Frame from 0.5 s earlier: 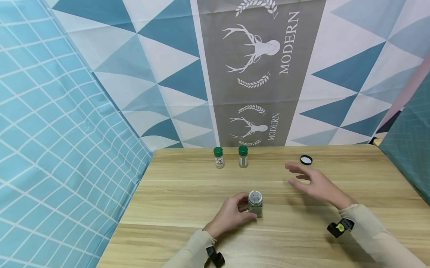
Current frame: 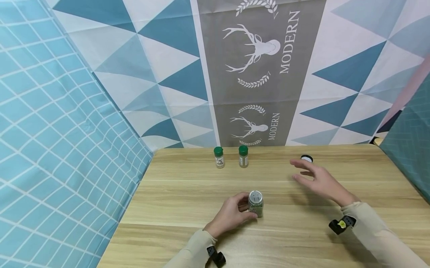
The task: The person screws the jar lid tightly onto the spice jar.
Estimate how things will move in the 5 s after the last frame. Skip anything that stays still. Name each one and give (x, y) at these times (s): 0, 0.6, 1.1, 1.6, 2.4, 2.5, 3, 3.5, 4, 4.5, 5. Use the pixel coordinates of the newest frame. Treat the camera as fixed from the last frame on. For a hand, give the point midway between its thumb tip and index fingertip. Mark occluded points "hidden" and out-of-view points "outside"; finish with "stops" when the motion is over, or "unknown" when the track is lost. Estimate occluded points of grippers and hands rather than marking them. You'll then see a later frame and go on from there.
right hand: (289, 170) (294, 165) (299, 161) (306, 158) (308, 161) (308, 161) (307, 160) (306, 157) stops

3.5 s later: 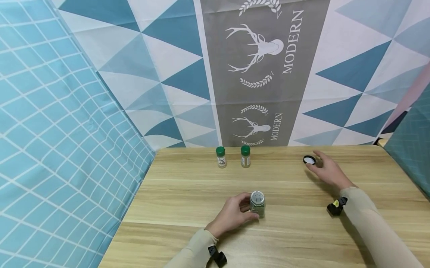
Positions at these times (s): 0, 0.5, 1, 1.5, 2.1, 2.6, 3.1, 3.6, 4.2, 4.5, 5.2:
black jar lid with white liner: (309, 160) (309, 160) (310, 160) (309, 160) (310, 162) (312, 164) (313, 167) (313, 167) (309, 169) (309, 170) (306, 174)
right hand: (309, 157) (308, 158) (307, 158) (306, 159) (305, 163) (307, 166) (310, 167) (309, 169) (306, 170) (306, 171) (303, 175)

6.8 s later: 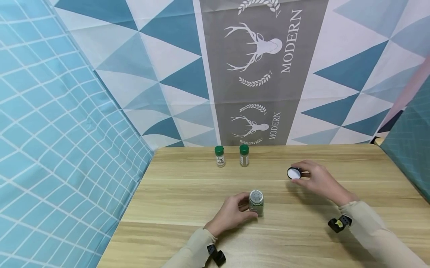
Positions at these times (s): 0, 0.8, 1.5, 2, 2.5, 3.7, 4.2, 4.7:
black jar lid with white liner: (294, 173) (289, 176) (283, 181) (280, 185) (277, 188) (275, 191) stops
right hand: (289, 176) (284, 178) (277, 184) (274, 188) (271, 192) (270, 194) stops

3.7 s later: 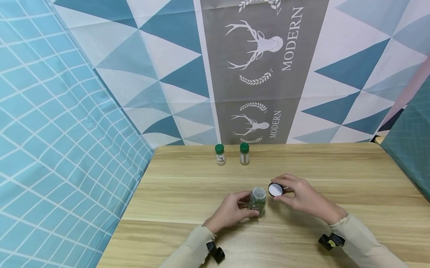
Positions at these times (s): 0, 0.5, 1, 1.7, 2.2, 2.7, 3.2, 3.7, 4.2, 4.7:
black jar lid with white liner: (275, 189) (276, 191) (275, 191) (274, 191) (269, 191) (266, 193) stops
right hand: (270, 193) (270, 194) (269, 195) (267, 194) (263, 195) (261, 196) (260, 197) stops

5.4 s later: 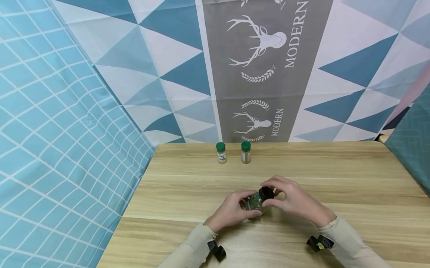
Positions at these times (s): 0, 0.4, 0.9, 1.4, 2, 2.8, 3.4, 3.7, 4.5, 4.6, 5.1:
right hand: (259, 197) (259, 192) (261, 198) (259, 197) (259, 197) (259, 190) (258, 197) (260, 198) (260, 195) (260, 195) (260, 188)

